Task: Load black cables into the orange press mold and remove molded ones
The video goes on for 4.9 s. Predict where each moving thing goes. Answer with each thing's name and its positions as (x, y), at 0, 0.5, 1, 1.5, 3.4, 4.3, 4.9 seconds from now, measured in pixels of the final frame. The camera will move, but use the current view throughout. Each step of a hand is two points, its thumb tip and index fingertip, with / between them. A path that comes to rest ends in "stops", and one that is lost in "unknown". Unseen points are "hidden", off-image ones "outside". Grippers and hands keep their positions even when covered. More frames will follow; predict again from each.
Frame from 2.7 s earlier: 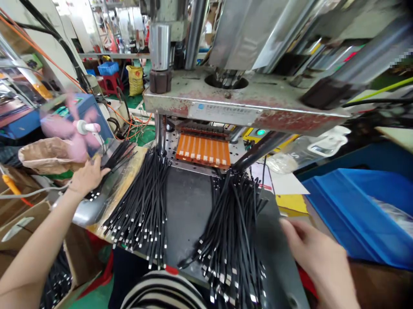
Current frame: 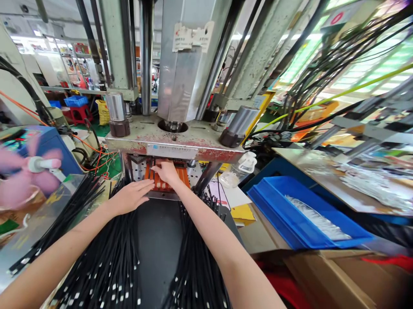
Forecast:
flat black cable: hidden (149, 183) (155, 176) stops
flat black cable: hidden hidden hidden (155, 214) (163, 178) stops
flat black cable: hidden hidden hidden (179, 216) (168, 177) stops
flat black cable: hidden hidden hidden hidden hidden (155, 217) (177, 179)
flat black cable: hidden hidden hidden hidden hidden (189, 202) (182, 179)
left hand: (147, 196)/(155, 186) (159, 162)/(160, 161) (136, 194)/(131, 195) (170, 190)/(174, 194) unknown

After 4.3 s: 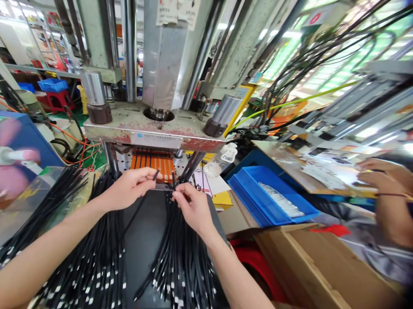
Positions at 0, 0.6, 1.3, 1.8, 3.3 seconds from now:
flat black cable: (139, 206) (162, 169) (161, 169) (161, 169) hidden
flat black cable: (174, 191) (167, 169) (166, 172) (166, 173) hidden
left hand: (155, 183)/(158, 183) (179, 148)/(176, 147) (161, 172)/(165, 165) (159, 154)/(159, 152) (187, 158)/(178, 157)
right hand: (175, 191)/(176, 196) (156, 178)/(157, 181) (165, 162)/(165, 161) (166, 168)/(169, 167) (163, 204)/(159, 204)

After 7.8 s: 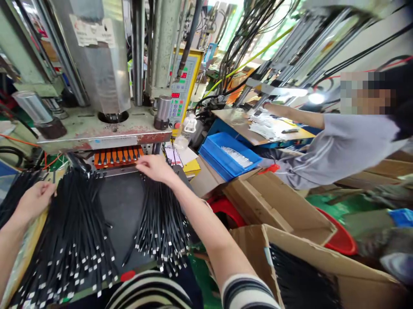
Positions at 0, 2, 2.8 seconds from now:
right hand: (138, 166)/(138, 167) (117, 227)/(122, 223) (132, 170)/(131, 172)

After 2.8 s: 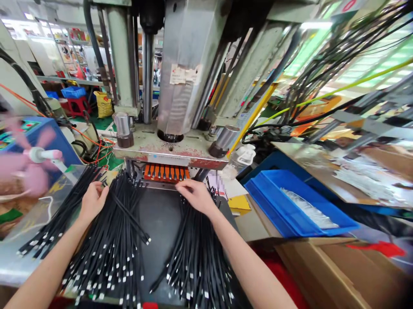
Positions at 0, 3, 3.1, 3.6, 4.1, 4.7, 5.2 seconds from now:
flat black cable: (128, 215) hidden hidden hidden hidden (133, 226) (150, 188)
bunch of molded black cables: hidden (170, 183) (172, 184) (175, 199) (132, 205) (92, 211) (90, 209)
left hand: (108, 187)/(102, 184) (170, 164)/(168, 169) (176, 168)/(176, 175) (181, 199)/(179, 203) unknown
right hand: (180, 187)/(177, 188) (177, 162)/(175, 166) (179, 166)/(176, 167) (187, 187)/(185, 189) (253, 243)/(250, 242) (139, 229)/(141, 230) (152, 172)/(153, 173)

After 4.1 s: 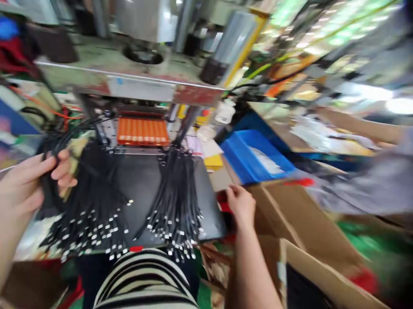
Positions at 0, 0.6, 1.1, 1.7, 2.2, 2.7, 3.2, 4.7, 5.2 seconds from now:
flat black cable: hidden (85, 190) (102, 132) (115, 114) (124, 129) (125, 114) stops
bunch of molded black cables: (91, 161) (35, 178) (29, 175) stops
flat black cable: hidden hidden (80, 135) (97, 115) (119, 133) (121, 117) stops
flat black cable: hidden hidden hidden hidden hidden hidden hidden (134, 114) (139, 124)
right hand: (226, 188)/(223, 188) (109, 192)/(112, 193) (120, 123)/(121, 125) (127, 123)/(126, 121) (130, 128)/(134, 127) (178, 159)/(180, 164) (152, 132)/(160, 125) (138, 127)/(136, 130) (144, 122)/(143, 123)

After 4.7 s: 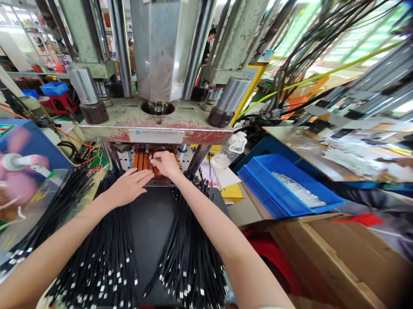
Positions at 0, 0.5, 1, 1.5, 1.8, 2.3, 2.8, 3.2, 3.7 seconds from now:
flat black cable: (154, 167) (159, 169) (152, 159) (152, 159) (152, 159) (152, 159) (152, 159) (152, 159) hidden
flat black cable: hidden hidden hidden (124, 181) (146, 175) (166, 172) (165, 160) (164, 164) (164, 169)
flat black cable: hidden hidden hidden hidden (165, 192) (171, 172) (170, 159) (165, 174) (170, 172)
left hand: (145, 188)/(155, 176) (153, 160)/(156, 155) (141, 159)/(143, 157) (126, 180)/(124, 183) (144, 180)/(143, 180) (173, 150)/(176, 153) (163, 173)/(167, 166) (164, 177)/(167, 165) (164, 149)/(162, 147)
right hand: (151, 161)/(150, 164) (158, 155)/(157, 156) (175, 168)/(177, 169) (195, 192)/(195, 196) (167, 196)/(165, 197) (163, 188)/(164, 192) (161, 156)/(161, 162) (167, 159)/(164, 158) (166, 158)/(167, 159)

